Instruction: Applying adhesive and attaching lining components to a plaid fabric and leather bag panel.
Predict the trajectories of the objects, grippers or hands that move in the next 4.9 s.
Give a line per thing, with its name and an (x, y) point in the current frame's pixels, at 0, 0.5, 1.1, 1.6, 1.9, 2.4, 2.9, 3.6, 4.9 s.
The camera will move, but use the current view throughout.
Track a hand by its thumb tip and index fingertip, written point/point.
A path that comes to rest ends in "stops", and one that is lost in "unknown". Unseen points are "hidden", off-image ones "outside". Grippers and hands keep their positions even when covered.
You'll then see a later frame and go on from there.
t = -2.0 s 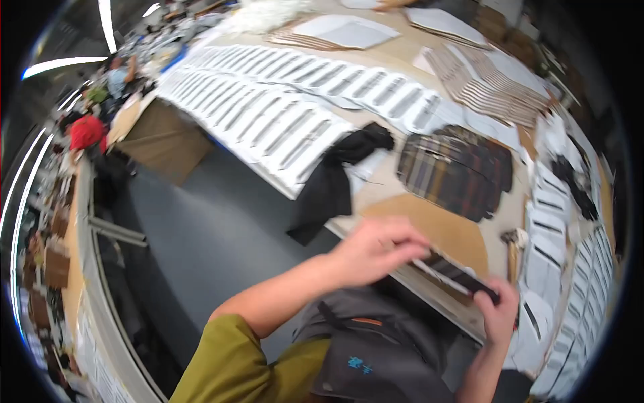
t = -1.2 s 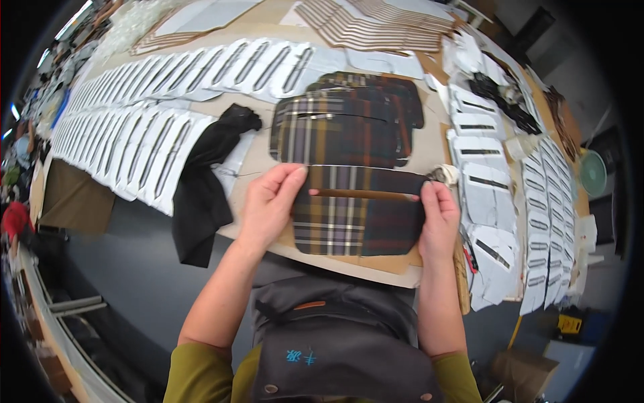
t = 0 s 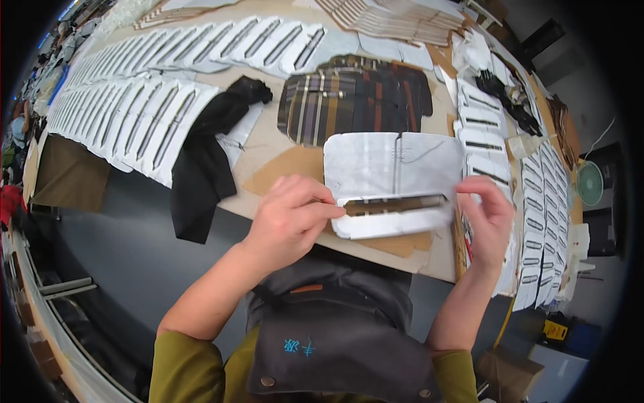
plaid bag panel with slot and white backing: (392, 184) (381, 190) (384, 196) (381, 193) (379, 194) (378, 168) (364, 103) stops
plaid bag panel with slot and white backing: (501, 264) (501, 264) (501, 264) (501, 264) (501, 264) (501, 264) (482, 249) (490, 251) (352, 223)
left hand: (319, 216)/(338, 212) (336, 234)/(338, 228) (336, 235)/(339, 230) (331, 235)/(349, 225) (333, 249)/(346, 231) (347, 132)/(339, 132) (369, 222)/(386, 205) (375, 229)/(386, 220) (355, 251)/(365, 239)
right hand: (456, 198)/(458, 190) (364, 230)/(362, 223) (360, 233)/(353, 224) (360, 220)/(361, 212) (362, 222)/(362, 215) (455, 217)/(461, 206) (470, 263)/(484, 233) (506, 240)/(512, 243) (365, 188)/(363, 199)

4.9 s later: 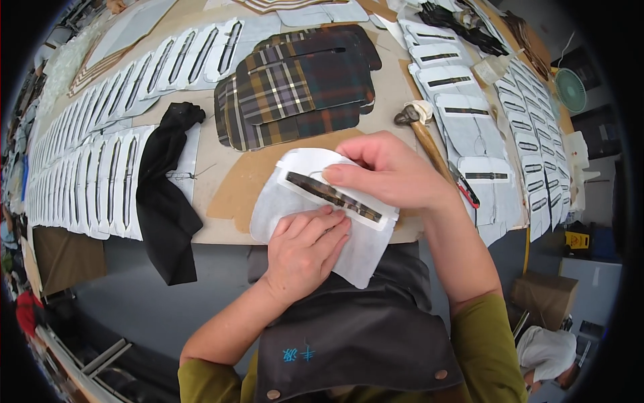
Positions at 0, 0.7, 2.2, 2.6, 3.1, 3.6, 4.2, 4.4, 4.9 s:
plaid bag panel with slot and white backing: (324, 214) (317, 213) (298, 197) (295, 199) (302, 208) (347, 212) stops
left hand: (342, 238)/(348, 222) (367, 237)/(364, 229) (353, 222)/(353, 192) (357, 225)/(345, 205) (312, 212)/(313, 200) (305, 224)/(304, 187) (298, 209)/(286, 167) (298, 199)/(290, 168) (294, 205)/(298, 174)
right hand: (323, 174)/(328, 184) (339, 163)/(352, 176) (385, 196)/(382, 176) (373, 212)/(363, 204) (395, 206)/(376, 206) (370, 216)/(363, 195) (322, 213)/(323, 204) (324, 214)/(319, 202) (319, 218)/(329, 209)

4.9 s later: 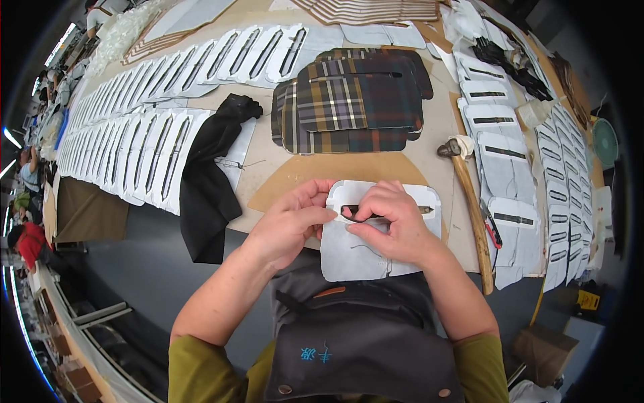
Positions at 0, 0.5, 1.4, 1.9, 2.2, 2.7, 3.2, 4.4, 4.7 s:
plaid bag panel with slot and white backing: (380, 231) (378, 229) (377, 231) (371, 235) (370, 234) (364, 237) stops
left hand: (332, 212)/(341, 185) (324, 200)/(339, 207) (325, 225)/(332, 210) (335, 245)/(340, 230) (344, 248)/(341, 237) (328, 228)/(333, 211) (328, 231)/(330, 217) (354, 254)/(366, 227) (361, 254)/(373, 229)
right hand: (353, 229)/(364, 222) (350, 227)/(355, 218) (364, 219)/(355, 214) (365, 219)/(358, 216) (364, 218)/(357, 215) (366, 221)/(352, 219) (391, 238)/(382, 225) (404, 243)/(388, 232) (395, 245)/(381, 228)

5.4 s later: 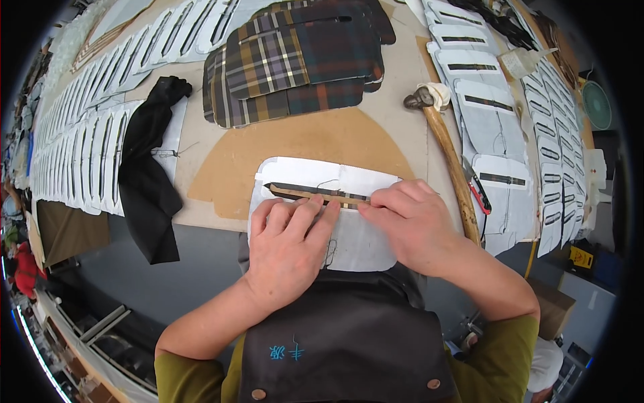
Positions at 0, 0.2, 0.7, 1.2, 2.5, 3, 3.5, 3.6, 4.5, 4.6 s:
plaid bag panel with slot and white backing: (325, 214) (327, 214) (328, 216) (329, 208) (334, 206) (338, 205) (336, 206) (339, 206) (333, 223) (314, 175)
wooden-handled hammer with cloth-wrapped head: (453, 164) (453, 164) (453, 164) (453, 164) (453, 164) (470, 171) (423, 212) (432, 209) (447, 164) (447, 164)
left hand: (314, 231)/(332, 206) (316, 232)/(332, 207) (311, 229)/(329, 206) (327, 232)/(330, 213) (326, 277)/(325, 282) (324, 231)/(327, 212) (322, 231)/(316, 225) (323, 231)/(317, 225) (315, 263)/(321, 255) (258, 193)/(261, 178)
right hand: (385, 227)/(365, 212) (402, 226)/(384, 213) (408, 224)/(391, 213) (358, 216)/(331, 199) (385, 143)/(390, 119) (459, 150)/(451, 145) (405, 231)/(422, 234) (398, 230)/(420, 231) (328, 177)/(330, 167) (362, 162)/(354, 158)

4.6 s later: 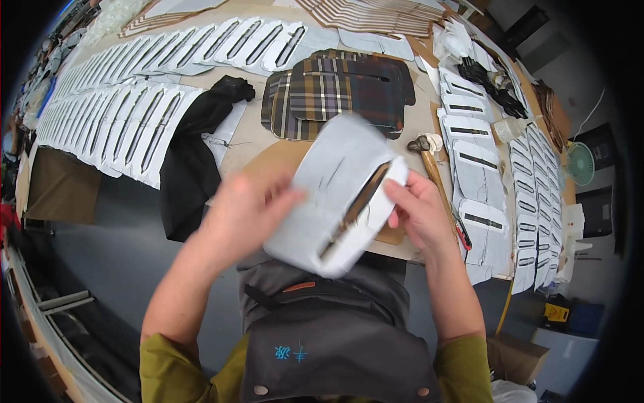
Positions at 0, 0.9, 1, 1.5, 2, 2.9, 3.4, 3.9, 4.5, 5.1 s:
plaid bag panel with slot and white backing: (336, 195) (359, 194) (357, 193) (361, 197) (358, 197) (354, 201) (353, 202) (352, 203) (349, 205) (357, 201)
left hand: (299, 194)/(301, 184) (310, 218)/(318, 192) (311, 218)/(318, 194) (308, 221)/(312, 204) (329, 229)/(334, 211) (340, 242)/(348, 223) (339, 241)/(353, 225) (330, 239)/(355, 226) (332, 238)/(351, 225) (317, 234)/(320, 211)
right hand: (380, 188)/(372, 186) (333, 218)/(338, 206) (331, 213)/(332, 205) (348, 225)/(345, 215) (359, 225)/(349, 215) (367, 235)/(359, 228) (374, 239)/(366, 229) (381, 248)/(370, 235) (396, 254)/(388, 238) (360, 233)/(352, 203)

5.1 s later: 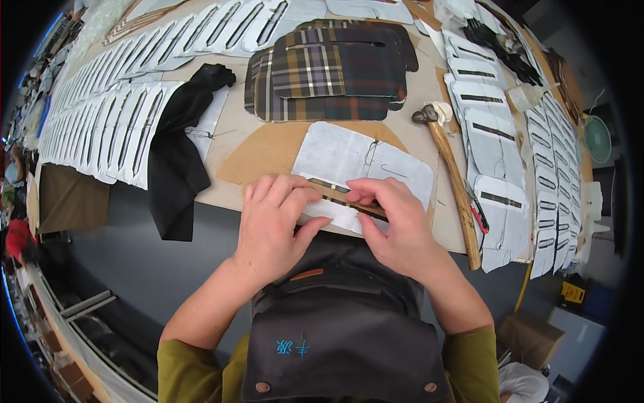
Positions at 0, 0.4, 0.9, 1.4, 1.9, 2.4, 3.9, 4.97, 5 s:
wooden-handled hammer with cloth-wrapped head: (456, 179) (456, 179) (456, 179) (456, 179) (456, 179) (456, 179) (453, 217) (457, 194) (457, 194)
left hand: (317, 221)/(317, 197) (324, 230)/(331, 201) (335, 234)/(343, 213) (340, 235)/(348, 222) (341, 233)/(347, 222) (341, 232)/(345, 221) (335, 218)/(338, 206) (309, 234)/(320, 204) (309, 233)/(320, 205)
right hand: (363, 218)/(352, 186) (368, 220)/(360, 187) (364, 216)/(358, 190) (366, 215)/(355, 196) (369, 222)/(356, 213) (372, 225)/(353, 210) (436, 236)/(440, 245) (356, 246)/(354, 208) (352, 245)/(350, 208)

